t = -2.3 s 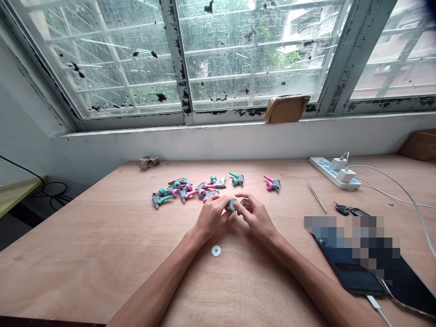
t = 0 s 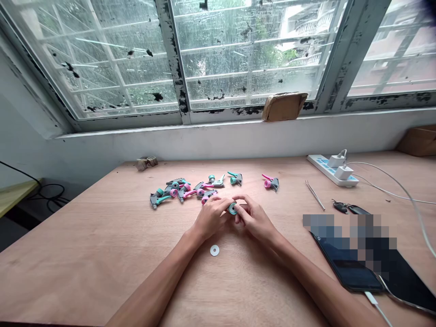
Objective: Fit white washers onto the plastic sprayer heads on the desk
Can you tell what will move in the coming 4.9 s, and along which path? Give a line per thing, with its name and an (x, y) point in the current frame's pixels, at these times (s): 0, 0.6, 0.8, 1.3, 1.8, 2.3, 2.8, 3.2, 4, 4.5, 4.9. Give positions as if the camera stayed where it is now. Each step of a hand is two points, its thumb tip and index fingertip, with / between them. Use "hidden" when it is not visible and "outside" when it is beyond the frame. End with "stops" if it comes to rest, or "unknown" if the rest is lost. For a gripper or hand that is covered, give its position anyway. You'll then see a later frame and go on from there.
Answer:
teal and grey sprayer head: (231, 208) (231, 205) (231, 205) (232, 205) (233, 205) (232, 205) (220, 199) (216, 193) (223, 202) stops
pink and grey sprayer head: (272, 183) (272, 183) (272, 183) (272, 183) (272, 183) (272, 183) (272, 183) (272, 183) (266, 179) (260, 183) (261, 187)
white washer: (232, 209) (232, 205) (232, 205) (233, 205) (234, 205) (234, 205) (217, 200) hidden hidden hidden hidden
left hand: (232, 209)/(236, 208) (231, 209)/(236, 202) (229, 208)/(236, 202) (232, 206)/(237, 200) (234, 206)/(237, 201) (233, 207)/(237, 203) (220, 202)/(221, 198) (218, 199)/(214, 192) (230, 213)/(224, 196) (224, 199)/(223, 194) (225, 199)/(225, 194)
right hand: (234, 206)/(231, 201) (235, 208)/(233, 208) (235, 207)/(232, 206) (235, 207)/(231, 206) (237, 206)/(233, 206) (237, 206)/(235, 208) (258, 194)/(256, 188) (264, 194)/(267, 188) (259, 192)/(264, 185) (264, 189)/(266, 188) (265, 193)/(265, 193)

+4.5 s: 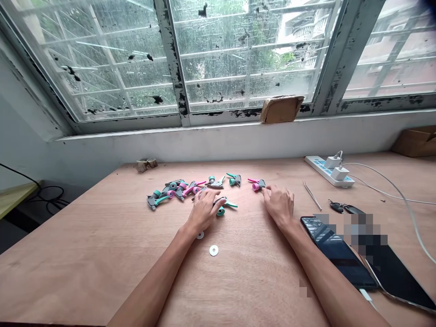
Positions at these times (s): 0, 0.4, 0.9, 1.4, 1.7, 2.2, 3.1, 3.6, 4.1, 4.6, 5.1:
pink and grey sprayer head: (258, 184) (260, 188) (231, 202) (216, 195) (219, 197) (223, 201) (225, 206) (226, 207) (231, 212) (231, 208) (228, 208)
white washer: (214, 251) (214, 251) (214, 251) (214, 251) (213, 256) (232, 206) (231, 208) (231, 208) (234, 213) (232, 211) (229, 208)
left hand: (224, 200)/(222, 195) (224, 200)/(224, 195) (235, 212)/(231, 186) (226, 201)/(224, 192) (229, 203)/(228, 194) (230, 207)/(230, 199) (235, 211)/(235, 202) (234, 211)/(236, 204) (238, 214)/(240, 209) (234, 213)/(238, 205) (234, 211)/(234, 204)
right hand: (262, 190)/(265, 190) (264, 194)/(264, 194) (236, 204)/(234, 206) (219, 251)/(219, 245) (214, 265)/(211, 256) (232, 206)/(232, 209) (233, 205)/(232, 202) (231, 207)/(230, 210) (233, 210)/(232, 209) (231, 211)/(228, 205) (233, 209)/(228, 209)

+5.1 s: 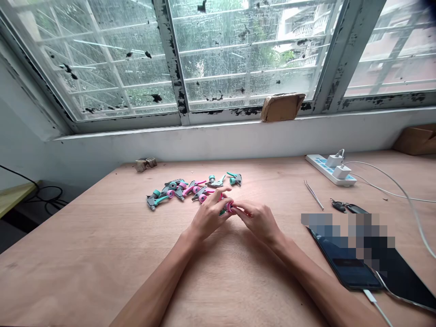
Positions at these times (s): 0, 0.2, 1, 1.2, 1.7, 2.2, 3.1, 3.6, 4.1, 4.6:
pink and grey sprayer head: (229, 208) (229, 208) (231, 206) (232, 206) (228, 199) (224, 199) (201, 187) hidden hidden hidden
teal and grey sprayer head: (234, 179) (234, 179) (234, 179) (234, 179) (234, 179) (234, 179) (234, 179) (237, 176) (210, 186) (202, 181)
white washer: (230, 208) (230, 208) (230, 204) (230, 203) (230, 200) (226, 199) hidden hidden hidden hidden
left hand: (234, 210)/(235, 204) (234, 211)/(235, 205) (234, 207)/(236, 202) (234, 206)/(236, 202) (233, 204)/(230, 194) (228, 203)/(228, 198) (201, 195)/(206, 185) (217, 190)/(219, 182) (217, 188)/(213, 181) (211, 184)/(206, 178)
right hand: (233, 209)/(228, 209) (233, 209)/(229, 210) (234, 206)/(228, 205) (233, 207)/(227, 205) (234, 206)/(231, 201) (229, 213)/(226, 201) (240, 186)/(240, 183) (243, 180)/(240, 185) (222, 194)/(218, 194) (198, 229)/(195, 231)

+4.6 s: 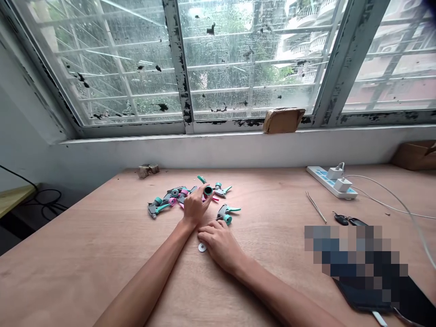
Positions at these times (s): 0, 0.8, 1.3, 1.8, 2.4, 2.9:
teal and grey sprayer head: (206, 189) (216, 193) (224, 202) (229, 207) stops
white washer: (209, 228) (222, 224) (238, 201) (231, 208) (230, 210) (227, 209)
left hand: (213, 192)/(209, 186) (217, 198)/(218, 189) (226, 205)/(224, 200) (230, 212)/(230, 205) stops
right hand: (200, 239)/(197, 241) (220, 222)/(224, 226) (239, 203)/(235, 202) (234, 205)/(232, 206) (234, 206)/(231, 206) (233, 210)/(227, 209)

